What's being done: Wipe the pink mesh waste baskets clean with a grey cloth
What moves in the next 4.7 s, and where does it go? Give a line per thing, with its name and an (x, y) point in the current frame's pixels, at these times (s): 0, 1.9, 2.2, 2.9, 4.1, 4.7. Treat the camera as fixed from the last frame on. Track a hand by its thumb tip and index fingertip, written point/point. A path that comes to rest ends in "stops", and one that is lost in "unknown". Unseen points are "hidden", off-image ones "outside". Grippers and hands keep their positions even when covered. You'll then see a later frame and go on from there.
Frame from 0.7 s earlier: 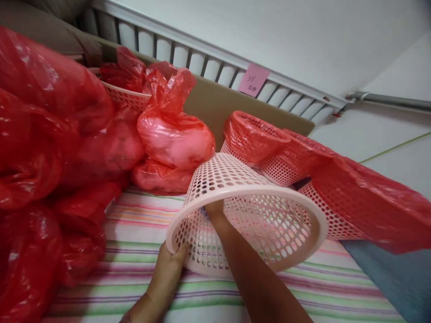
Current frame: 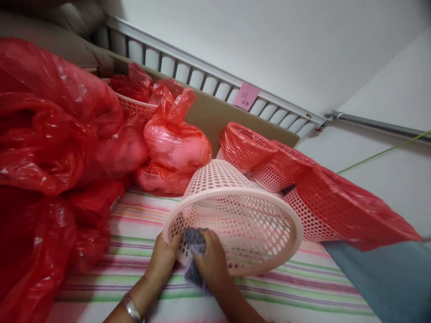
pale pink mesh waste basket: (229, 218) (232, 217) (228, 220) (232, 215) (245, 228) (234, 228)
grey cloth: (195, 252) (198, 220) (196, 276) (201, 214) (210, 220) (195, 275)
left hand: (182, 232)/(183, 224) (185, 239)/(184, 228) (185, 238)/(185, 232) (186, 236)/(186, 228) (191, 245)/(191, 237) (183, 234)/(183, 228)
right hand: (199, 251)/(197, 234) (200, 205)/(199, 199) (202, 276)/(195, 253) (203, 192)/(203, 186) (211, 199)/(209, 195) (203, 275)/(196, 253)

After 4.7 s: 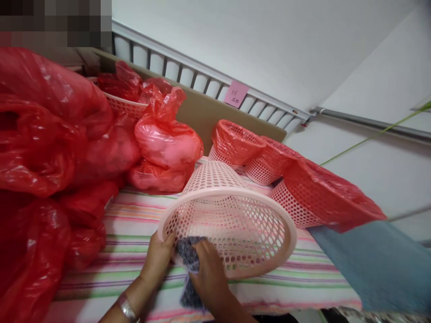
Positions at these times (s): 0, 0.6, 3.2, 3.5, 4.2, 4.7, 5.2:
pale pink mesh waste basket: (225, 220) (227, 211) (212, 233) (212, 233) (212, 232) (216, 227) (208, 227)
grey cloth: (191, 266) hidden (191, 239) (196, 283) (189, 258) (189, 218) (184, 267)
left hand: (177, 228)/(178, 223) (181, 231)/(182, 224) (187, 260)/(184, 249) unknown

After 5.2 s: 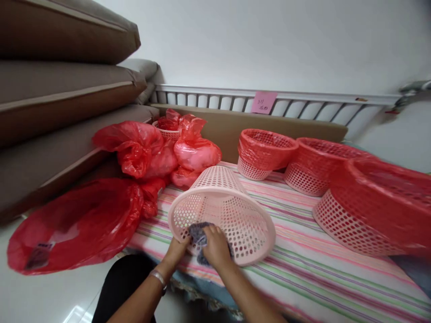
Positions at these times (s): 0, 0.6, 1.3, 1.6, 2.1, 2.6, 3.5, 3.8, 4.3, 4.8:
pale pink mesh waste basket: (221, 215) (221, 215) (228, 221) (232, 222) (231, 222) (223, 221) (218, 221) (222, 222) (229, 225) (226, 224)
grey cloth: (201, 239) (204, 223) (215, 214) (213, 223) (209, 228) (211, 213) (208, 215) (210, 212) (214, 241) (207, 232)
left hand: (193, 233)/(193, 226) (192, 234)/(192, 227) (197, 239)/(195, 232) (203, 248)/(200, 239) (204, 248)/(201, 243) (195, 237)/(190, 228) (196, 242)/(192, 236) unknown
right hand: (210, 242)/(203, 233) (212, 224)/(207, 215) (217, 208)/(211, 193) (218, 219)/(214, 209) (218, 231)/(212, 218) (214, 201)/(215, 190) (213, 210)/(210, 199) (212, 198)/(211, 188) (225, 249)/(216, 234) (214, 239)/(210, 222)

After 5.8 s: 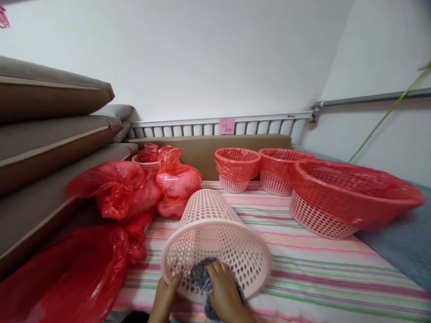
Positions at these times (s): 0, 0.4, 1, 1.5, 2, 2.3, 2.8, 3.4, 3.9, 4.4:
pale pink mesh waste basket: (214, 245) (206, 243) (207, 241) (207, 241) (209, 242) (207, 241) (207, 242) (223, 240) stops
grey cloth: (205, 280) (196, 249) (194, 255) (197, 249) (198, 238) (195, 278) (192, 240) (211, 234) (210, 284) (205, 237)
left hand: (187, 267)/(185, 261) (182, 270)/(181, 264) (187, 271)/(183, 266) (187, 272)/(184, 268) (188, 271)/(185, 268) (187, 270)/(186, 269) (188, 274)/(185, 270) (197, 270)/(193, 263) (200, 267)/(197, 263) (199, 271)/(196, 267)
right hand: (219, 287)/(206, 274) (203, 247)/(199, 239) (202, 258)/(196, 250) (205, 249)/(200, 240) (205, 237)/(200, 228) (207, 281)/(197, 270) (198, 237)/(193, 226) (210, 223)/(206, 211) (220, 290)/(210, 280) (208, 231)/(204, 221)

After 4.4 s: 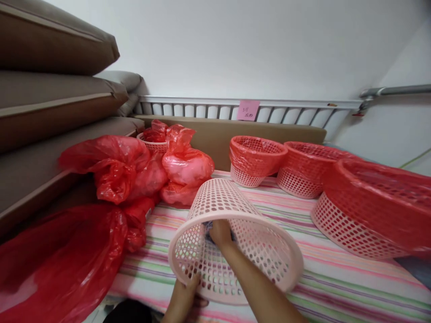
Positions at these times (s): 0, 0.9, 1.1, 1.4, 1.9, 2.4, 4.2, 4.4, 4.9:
pale pink mesh waste basket: (230, 240) (222, 239) (220, 239) (222, 236) (221, 238) (218, 242) (220, 238) (218, 238) (218, 242)
grey cloth: (209, 231) (204, 277) (202, 243) (205, 226) (203, 273) (205, 275) (205, 229) (198, 238) (211, 267)
right hand: (213, 226)/(209, 214) (215, 285)/(203, 266) (209, 242)/(204, 231) (206, 215)/(204, 205) (213, 283)/(202, 267) (217, 279)/(207, 262) (206, 218)/(203, 207) (203, 240)/(199, 230) (219, 278)/(206, 263)

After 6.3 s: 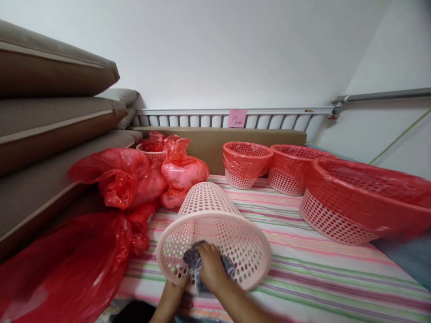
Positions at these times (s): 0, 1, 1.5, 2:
grey cloth: (198, 261) (206, 271) (207, 271) (209, 233)
right hand: (206, 264)/(195, 251) (214, 277)/(202, 261) (220, 281)/(207, 260) (204, 213)/(204, 203)

